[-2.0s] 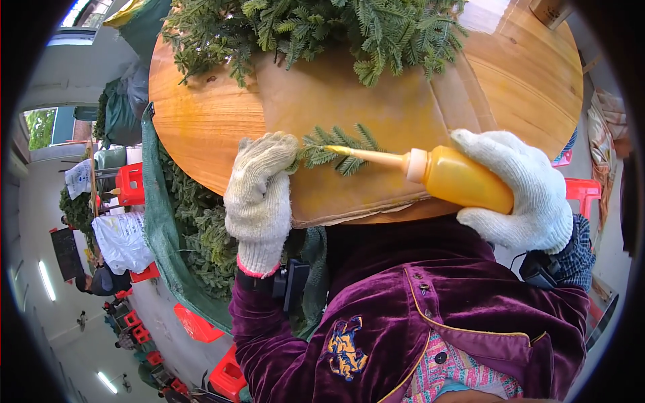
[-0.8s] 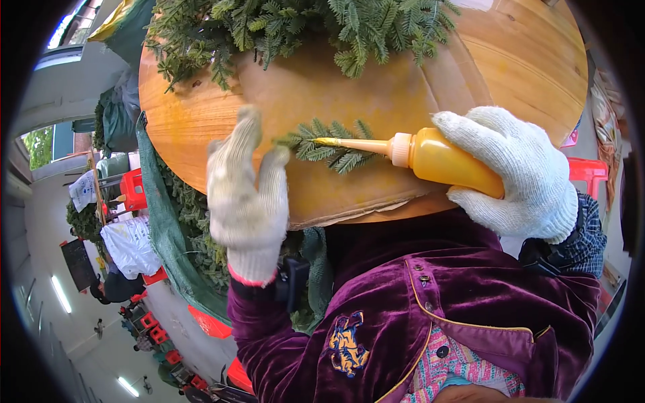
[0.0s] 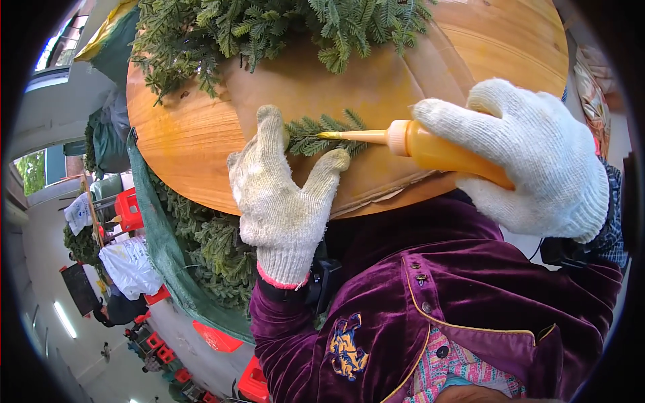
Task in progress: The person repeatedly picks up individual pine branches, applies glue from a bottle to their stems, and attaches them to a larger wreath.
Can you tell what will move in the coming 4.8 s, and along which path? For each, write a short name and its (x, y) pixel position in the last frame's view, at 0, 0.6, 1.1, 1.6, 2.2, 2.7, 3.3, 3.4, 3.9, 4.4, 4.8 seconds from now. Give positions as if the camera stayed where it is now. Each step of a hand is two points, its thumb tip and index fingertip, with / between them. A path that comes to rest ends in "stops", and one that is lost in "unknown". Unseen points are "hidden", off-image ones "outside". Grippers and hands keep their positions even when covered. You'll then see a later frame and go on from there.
yellow glue bottle with long nozzle: (431, 144) (459, 153) (481, 154) (497, 152) (486, 78) (490, 79) (492, 69) (491, 68) (494, 70) (492, 69) (493, 74)
small green pine sprig: hidden hidden hidden hidden hidden hidden (157, 65) (168, 69) (214, 88) (218, 99) (221, 107)
small green pine sprig: hidden hidden hidden hidden hidden hidden (186, 57) (192, 61) (230, 81) (272, 96) (263, 97)
left hand: (335, 160)/(266, 117) (334, 161)/(269, 119) (329, 163)/(277, 119) (310, 164)/(291, 126) (186, 249)/(165, 236) (228, 25)/(206, 6) (101, 97)/(107, 83) (116, 95)/(119, 87) (188, 116)/(167, 89) (238, 100)/(200, 88) (192, 126)/(182, 110)
right hand: (491, 171)/(434, 112) (508, 186)/(468, 124) (521, 183)/(489, 122) (523, 189)/(504, 115) (509, 125)/(478, 61) (510, 121)/(478, 63) (516, 111)/(479, 60) (516, 110)/(481, 57) (520, 106)/(480, 57) (522, 104)/(480, 56) (514, 115)/(481, 59)

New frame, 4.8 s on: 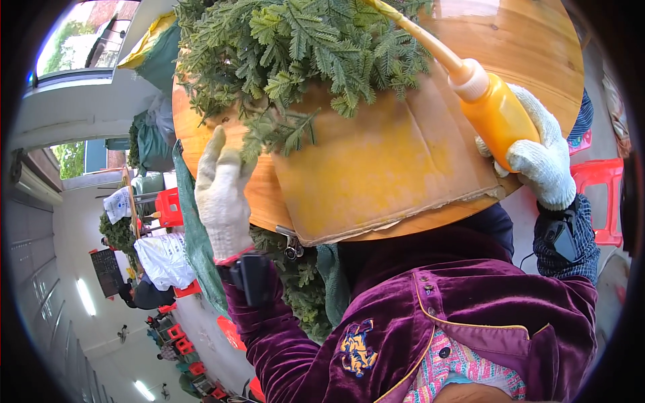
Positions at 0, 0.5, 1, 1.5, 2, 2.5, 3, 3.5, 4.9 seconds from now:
yellow glue bottle with long nozzle: (492, 109) (491, 108) (490, 113) (487, 116) (474, 123) (477, 131) (474, 143) (446, 158) (429, 170)
small green pine sprig: (256, 136) (260, 120) (251, 152) (238, 179) (329, 166) (340, 164) (341, 164) (345, 159) (345, 155)
left hand: (231, 152)/(223, 135) (282, 156)/(261, 134) (220, 183)/(220, 166) (208, 224)/(218, 192) (265, 193)/(268, 170) (299, 191)/(285, 167) (295, 186)/(283, 162) (310, 182)/(292, 159) (343, 174)/(285, 134)
right hand: (507, 151)/(484, 92) (509, 148)/(485, 89) (505, 154)/(485, 95) (497, 157)/(488, 88) (488, 168)/(475, 98) (491, 180)/(485, 95) (493, 192)/(482, 105) (474, 195)/(450, 122) (469, 207)/(431, 148)

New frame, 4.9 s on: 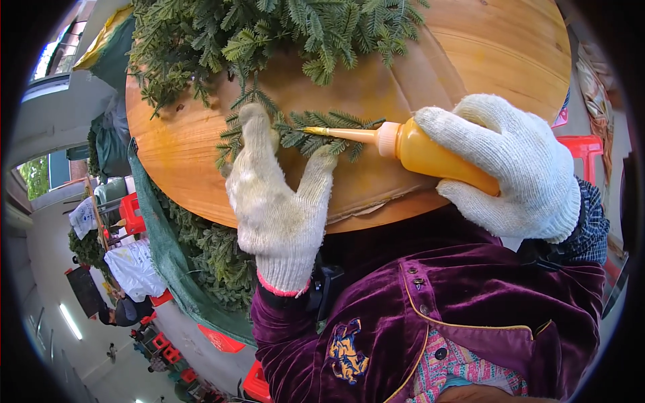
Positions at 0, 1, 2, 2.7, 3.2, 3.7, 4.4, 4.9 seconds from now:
yellow glue bottle with long nozzle: (425, 147) (450, 136) (487, 99) (523, 96) (476, 104) (480, 89) (485, 122) (437, 140)
small green pine sprig: (322, 134) (326, 131) (325, 135) (332, 138) (232, 239) hidden hidden hidden
small green pine sprig: (238, 123) (238, 123) (238, 123) (238, 123) (238, 123) (238, 123) (319, 163) (318, 154)
left hand: (320, 157)/(249, 114) (322, 157)/(270, 110) (320, 161)/(266, 111) (309, 151)/(281, 110) (209, 255)/(193, 242) (226, 170)/(182, 147) (267, 183)/(268, 134) (286, 171)/(268, 106)
right hand: (469, 187)/(431, 122) (504, 169)/(457, 104) (538, 121)/(486, 70) (544, 132)/(512, 55) (500, 136)/(470, 67) (514, 123)/(475, 59) (513, 162)/(481, 76) (472, 179)/(442, 94)

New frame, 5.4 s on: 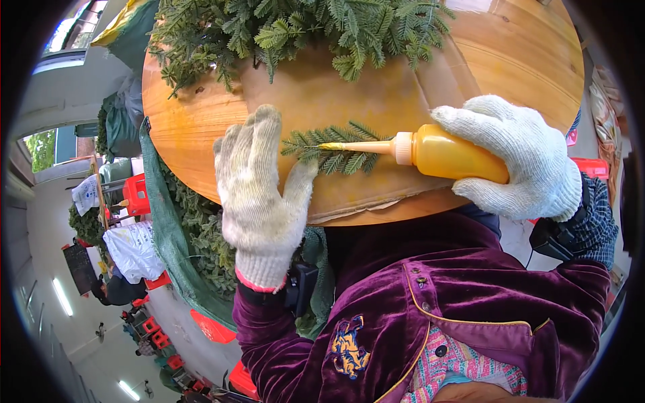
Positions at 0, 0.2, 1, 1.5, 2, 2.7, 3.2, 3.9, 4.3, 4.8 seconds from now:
yellow glue bottle with long nozzle: (439, 152) (438, 153) (454, 148) (476, 139) (497, 134) (537, 125) (488, 106) (501, 113) (514, 97) (500, 109)
small green pine sprig: (335, 147) (338, 146) (340, 146) (345, 147) (342, 146) (354, 143) hidden hidden hidden hidden
left hand: (302, 164)/(270, 112) (322, 180)/(277, 127) (337, 176)/(281, 125) (330, 176)/(299, 126) (334, 175)/(295, 125) (310, 153)/(305, 121) (230, 238)/(218, 232) (260, 207)/(250, 204) (188, 145)/(162, 129) (304, 36)/outside
right hand: (472, 186)/(444, 114) (472, 186)/(441, 117) (503, 171)/(449, 114) (525, 164)/(476, 106) (535, 158)/(493, 103) (553, 165)/(529, 79) (515, 136)/(487, 68) (537, 143)/(481, 76) (555, 137)/(492, 70) (525, 155)/(484, 80)

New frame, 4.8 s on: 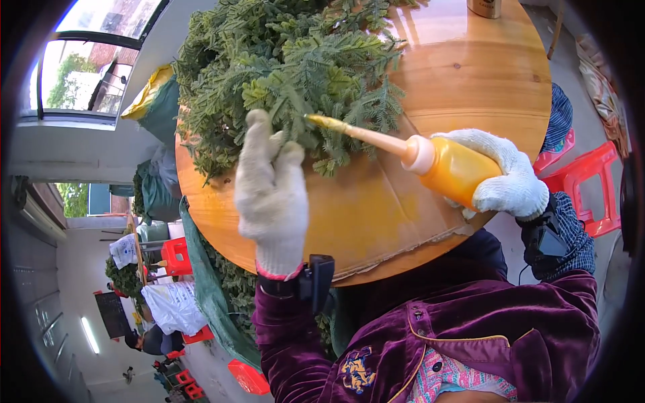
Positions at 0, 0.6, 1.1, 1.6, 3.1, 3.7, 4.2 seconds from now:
yellow glue bottle with long nozzle: (450, 168) (444, 179) (434, 194) (428, 199) (414, 198) (420, 196) (442, 199)
small green pine sprig: (292, 113) (330, 216) (341, 217) (343, 211) (337, 208) stops
left hand: (291, 148)/(254, 119) (310, 234)/(297, 199) (315, 228)/(310, 186) (312, 226)/(302, 176) (337, 223)/(284, 192) stops
right hand: (473, 204)/(437, 143) (458, 218)/(438, 140) (464, 224)/(430, 156) (458, 225)/(424, 166) (448, 215)/(401, 171) (470, 208)/(412, 170) (486, 220)/(439, 171)

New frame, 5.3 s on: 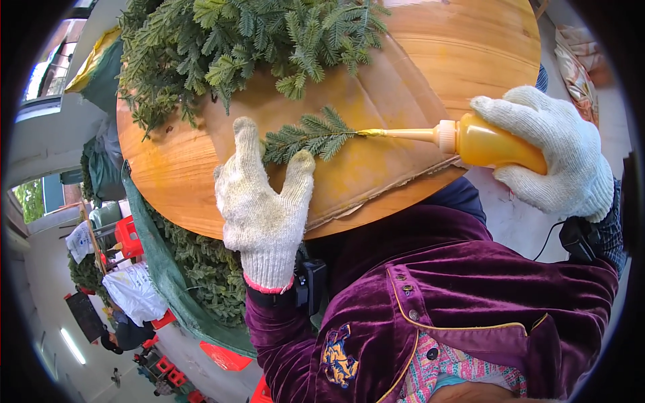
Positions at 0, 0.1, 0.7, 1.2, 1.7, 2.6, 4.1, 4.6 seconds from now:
yellow glue bottle with long nozzle: (484, 141) (490, 140) (426, 124) (472, 82) (441, 85) (452, 91) (426, 135) (441, 137)
small green pine sprig: (309, 137) (308, 138) (304, 135) (313, 132) (206, 241) hidden hidden hidden
small green pine sprig: hidden hidden hidden hidden hidden (174, 108) (292, 170) (303, 183)
left hand: (302, 160)/(239, 124) (301, 160)/(240, 125) (301, 158)/(242, 125) (295, 159)/(251, 126) (199, 261)/(185, 250) (183, 122)/(159, 114) (242, 184)/(246, 153) (253, 200)/(261, 179)
right hand: (517, 168)/(487, 105) (520, 170)/(491, 99) (469, 144)/(421, 86) (513, 110)/(458, 56) (481, 98)/(425, 71) (497, 112)/(430, 72) (460, 179)/(419, 94) (474, 183)/(437, 97)

